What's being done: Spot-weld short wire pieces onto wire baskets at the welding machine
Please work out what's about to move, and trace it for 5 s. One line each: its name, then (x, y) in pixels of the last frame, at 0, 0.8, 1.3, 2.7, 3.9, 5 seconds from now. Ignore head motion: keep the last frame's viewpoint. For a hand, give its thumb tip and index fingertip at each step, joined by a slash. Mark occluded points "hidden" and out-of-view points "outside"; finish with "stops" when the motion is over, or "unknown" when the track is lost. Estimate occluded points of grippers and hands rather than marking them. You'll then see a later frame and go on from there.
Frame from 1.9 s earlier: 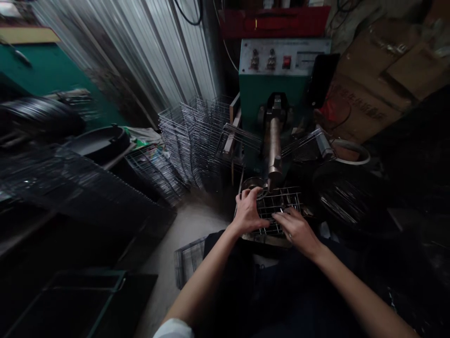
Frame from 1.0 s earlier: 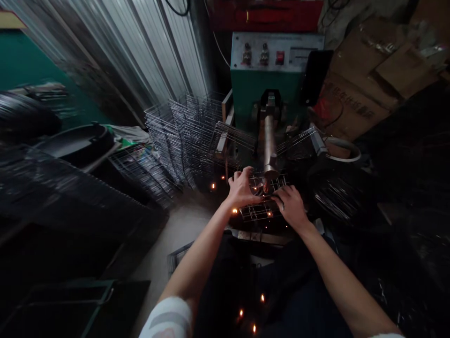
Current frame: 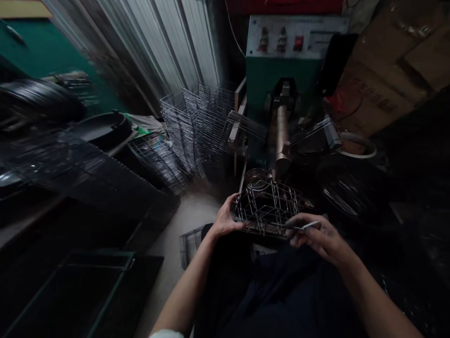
wire basket: (267, 207) (280, 203) (278, 200) hidden (280, 206) (277, 194)
bunch of short wire pieces: (304, 226) (288, 208) (287, 202) (314, 198) (286, 208) (283, 197)
left hand: (245, 225)/(239, 195) (272, 215)/(269, 192) (270, 209)/(268, 187) unknown
right hand: (308, 232)/(291, 228) (287, 216)/(275, 206) (287, 211)/(273, 202) (306, 195)/(307, 192) (281, 215)/(278, 214) (286, 198)/(277, 196)

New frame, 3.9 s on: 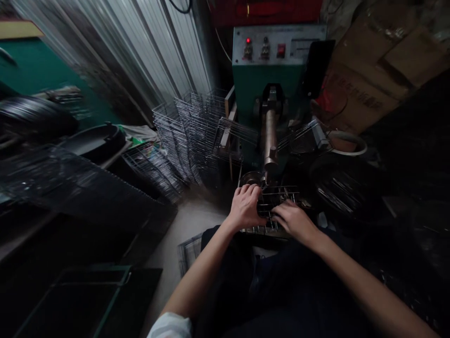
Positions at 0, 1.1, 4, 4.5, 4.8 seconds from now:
wire basket: (273, 208) (270, 197) (271, 207) (257, 217) (252, 220)
bunch of short wire pieces: (278, 210) (276, 199) hidden hidden hidden
bunch of short wire pieces: hidden hidden hidden (319, 215) (293, 221)
left hand: (265, 221)/(264, 195) (264, 203)/(259, 179) (257, 208)/(257, 181) (244, 224)/(243, 198) (237, 227)/(236, 202)
right hand: (274, 218)/(271, 217) (278, 200)/(270, 199) unknown

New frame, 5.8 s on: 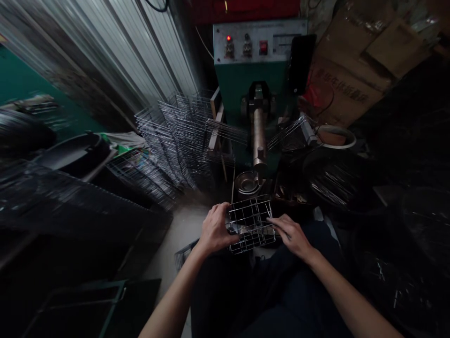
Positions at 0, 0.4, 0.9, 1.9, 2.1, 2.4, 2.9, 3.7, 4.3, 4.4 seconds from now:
wire basket: (251, 223) (246, 214) (245, 214) (247, 207) (246, 208) (246, 210) (246, 203) (246, 198) (246, 197) (247, 194)
bunch of short wire pieces: (281, 229) (278, 229) (277, 224) (275, 210) (276, 208) (280, 208) (274, 213) (273, 204) (274, 201) (273, 196)
left hand: (236, 233)/(231, 207) (231, 233)/(228, 209) (231, 229)/(225, 205) (232, 218)/(225, 195) (231, 219)/(225, 195) (231, 218)/(226, 194) (227, 211)/(226, 186) (229, 204)/(227, 180) (232, 202)/(226, 179) (232, 199)/(227, 176)
right hand: (275, 227)/(266, 219) (272, 223)/(263, 217) (270, 218)/(262, 211) (268, 207)/(264, 206) (267, 205)/(267, 207) (272, 204)/(271, 206) (267, 210)/(265, 211) (267, 201)/(265, 204) (268, 198)/(265, 199) (267, 195)/(265, 196)

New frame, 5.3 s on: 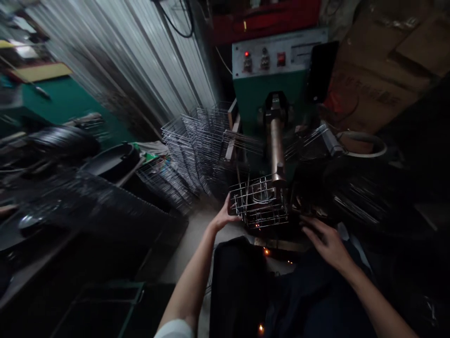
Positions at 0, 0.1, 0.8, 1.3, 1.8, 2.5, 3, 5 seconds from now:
wire basket: (259, 202) (258, 200) (289, 239) (307, 225) (308, 221) (296, 213) (298, 213) (285, 198)
bunch of short wire pieces: (313, 230) (311, 232) (288, 251) (298, 243) (298, 243) (293, 233) (294, 230) (336, 210)
left hand: (240, 216)/(229, 189) (241, 213)/(233, 190) (275, 247)/(264, 222) (290, 241)/(279, 217) (290, 237)/(279, 213) (286, 224)/(276, 205) (284, 225)/(275, 205) (271, 227)/(253, 201)
right hand: (303, 228)/(298, 216) (304, 232)/(297, 220) (279, 246)/(271, 247) (298, 242)/(281, 234) (296, 238)/(280, 232) (291, 225)/(277, 221) (291, 224)/(277, 221) (325, 210)/(333, 207)

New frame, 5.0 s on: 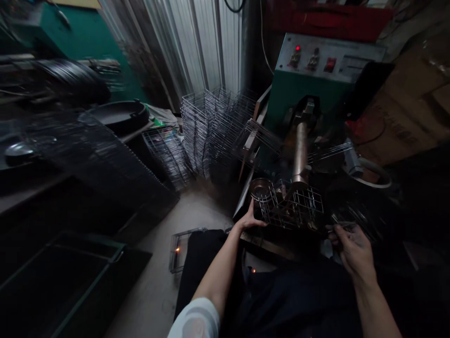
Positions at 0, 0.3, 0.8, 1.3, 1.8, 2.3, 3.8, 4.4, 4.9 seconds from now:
wire basket: (288, 205) (289, 207) (266, 228) (293, 235) (304, 231) (306, 229) (294, 207) (290, 204) (289, 205)
bunch of short wire pieces: (343, 228) (339, 232) (331, 271) (296, 251) (296, 245) (298, 242) (299, 210) (301, 207) (327, 224)
left hand: (268, 228)/(255, 198) (270, 227)/(261, 201) (243, 240)/(235, 206) (276, 245)/(277, 218) (284, 243)/(283, 216) (286, 239)/(284, 213) (282, 209)/(278, 189) (276, 210)/(273, 184) (266, 225)/(259, 199)
right hand: (333, 226)/(339, 225) (332, 236)/(337, 237) (334, 279)/(316, 261) (292, 246)/(284, 244) (298, 245)/(285, 234) (297, 239)/(285, 231) (293, 204)/(292, 207) (295, 203)/(294, 206) (323, 224)/(318, 222)

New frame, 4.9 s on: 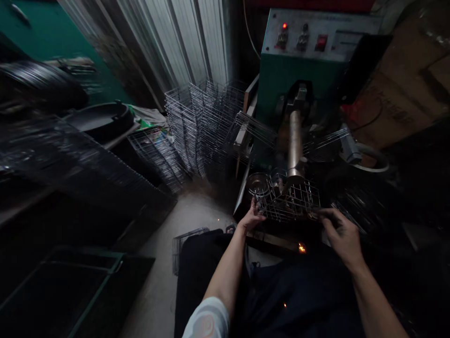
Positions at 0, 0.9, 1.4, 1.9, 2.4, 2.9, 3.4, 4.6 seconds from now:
wire basket: (287, 198) (296, 232) (307, 224) (308, 222) (303, 217) (297, 210) (292, 201) (286, 197)
bunch of short wire pieces: (327, 216) (295, 247) (297, 237) (296, 234) (294, 227) (292, 211) (298, 199) (314, 174)
left hand: (266, 220)/(257, 194) (275, 238)/(270, 214) (285, 235)/(283, 211) (286, 231)/(282, 208) (284, 223)/(280, 202) (282, 210)/(279, 192) (281, 199)/(275, 183) (261, 174)/(262, 173)
right hand: (323, 216)/(318, 214) (292, 246)/(283, 245) (297, 238)/(284, 227) (296, 233)/(284, 225) (293, 224)/(282, 218) (289, 209)/(281, 205) (291, 196)/(291, 198) (306, 174)/(305, 175)

